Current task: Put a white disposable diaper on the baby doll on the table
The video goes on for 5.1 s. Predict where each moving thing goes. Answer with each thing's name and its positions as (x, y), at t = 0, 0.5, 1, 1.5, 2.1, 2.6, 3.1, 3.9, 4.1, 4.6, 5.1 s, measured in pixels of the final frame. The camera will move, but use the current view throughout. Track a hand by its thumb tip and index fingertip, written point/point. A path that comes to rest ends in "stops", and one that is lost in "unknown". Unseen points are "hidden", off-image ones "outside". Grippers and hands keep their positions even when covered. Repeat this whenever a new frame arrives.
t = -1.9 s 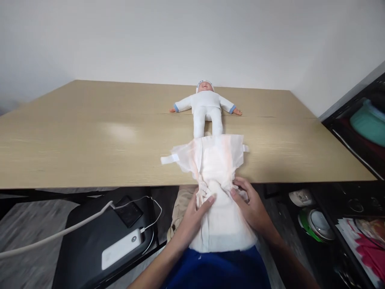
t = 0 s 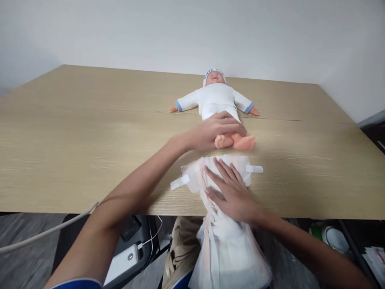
baby doll in white outfit: (217, 106) (223, 87) (220, 87) (218, 104) (216, 108) (216, 108) (213, 123) stops
white disposable diaper: (224, 215) (214, 170) (215, 157) (215, 142) (215, 142) (215, 142) (216, 135) (213, 123) (213, 129) (214, 136) (214, 137)
left hand: (238, 144)/(244, 141) (237, 112)/(242, 93) (235, 112)/(241, 95) (232, 144)/(237, 132) (193, 154)/(202, 148) (189, 154)/(202, 147) (206, 147)/(204, 144) (205, 95)/(196, 111) (202, 103)/(193, 114) (234, 119)/(229, 114) (233, 127)/(230, 115)
right hand: (206, 190)/(204, 168) (200, 148)/(199, 134) unknown

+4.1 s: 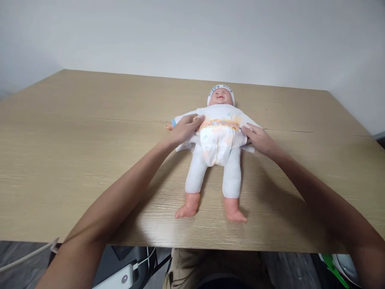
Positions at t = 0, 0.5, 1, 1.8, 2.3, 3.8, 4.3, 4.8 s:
white disposable diaper: (218, 142) (219, 149) (219, 151) (217, 153) (215, 144) (219, 148) stops
left hand: (206, 115)/(196, 127) (241, 134)/(236, 128) (240, 141)/(237, 127) (242, 142)/(237, 118) (190, 138)/(189, 130) (206, 125)/(205, 122) (203, 126)/(197, 122) (208, 175)/(200, 178)
right hand: (240, 128)/(239, 136) (248, 150)/(255, 151) (250, 136)/(254, 143) (240, 141)/(229, 132) (234, 130)/(226, 120) (207, 125)/(215, 130) (217, 124)/(215, 118) (230, 181)/(228, 184)

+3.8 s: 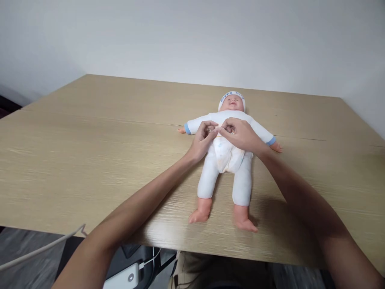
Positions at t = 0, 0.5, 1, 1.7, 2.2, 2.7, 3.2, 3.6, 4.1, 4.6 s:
left hand: (217, 130)/(216, 127) (215, 131)/(209, 127) (218, 179)/(210, 181) (225, 170)/(216, 172) (223, 171)/(211, 159) (226, 167)/(225, 162) (221, 158)/(222, 159) (216, 159)/(209, 165) (222, 134)/(216, 131) (214, 120)/(210, 122)
right hand: (219, 130)/(226, 135) (228, 129)/(226, 123) (239, 186)/(238, 189) (234, 174)/(233, 170) (239, 170)/(248, 167) (234, 171)/(238, 173) (239, 167)/(244, 173) (241, 170)/(244, 170) (245, 134)/(243, 130) (248, 126)/(248, 126)

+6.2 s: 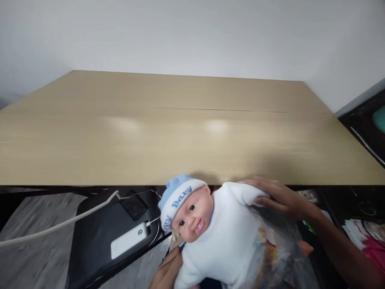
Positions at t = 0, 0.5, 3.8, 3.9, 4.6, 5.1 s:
baby doll in white outfit: (241, 245) (226, 239) (220, 236) (221, 236) (219, 243) (218, 246)
white disposable diaper: (276, 255) (244, 245) (234, 214) stops
left hand: outside/(196, 254) (188, 272)/(187, 251) (268, 273)/(268, 251) (268, 280)/(269, 252) outside/(270, 252) (189, 256)/(182, 243)
right hand: (253, 202)/(237, 186) (240, 199)/(235, 200) (236, 181)/(236, 181) (238, 181)/(237, 179) (225, 199)/(218, 187) (221, 201)/(218, 198)

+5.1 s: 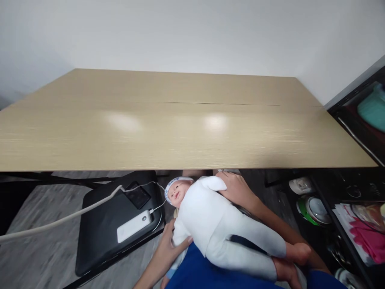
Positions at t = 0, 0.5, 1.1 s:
baby doll in white outfit: (217, 225) (232, 223) (220, 165)
left hand: (190, 232)/(183, 223) (184, 221)/(182, 199) (193, 148)/(191, 139)
right hand: (218, 185)/(216, 183) (238, 174)/(234, 166) (242, 144)/(247, 143)

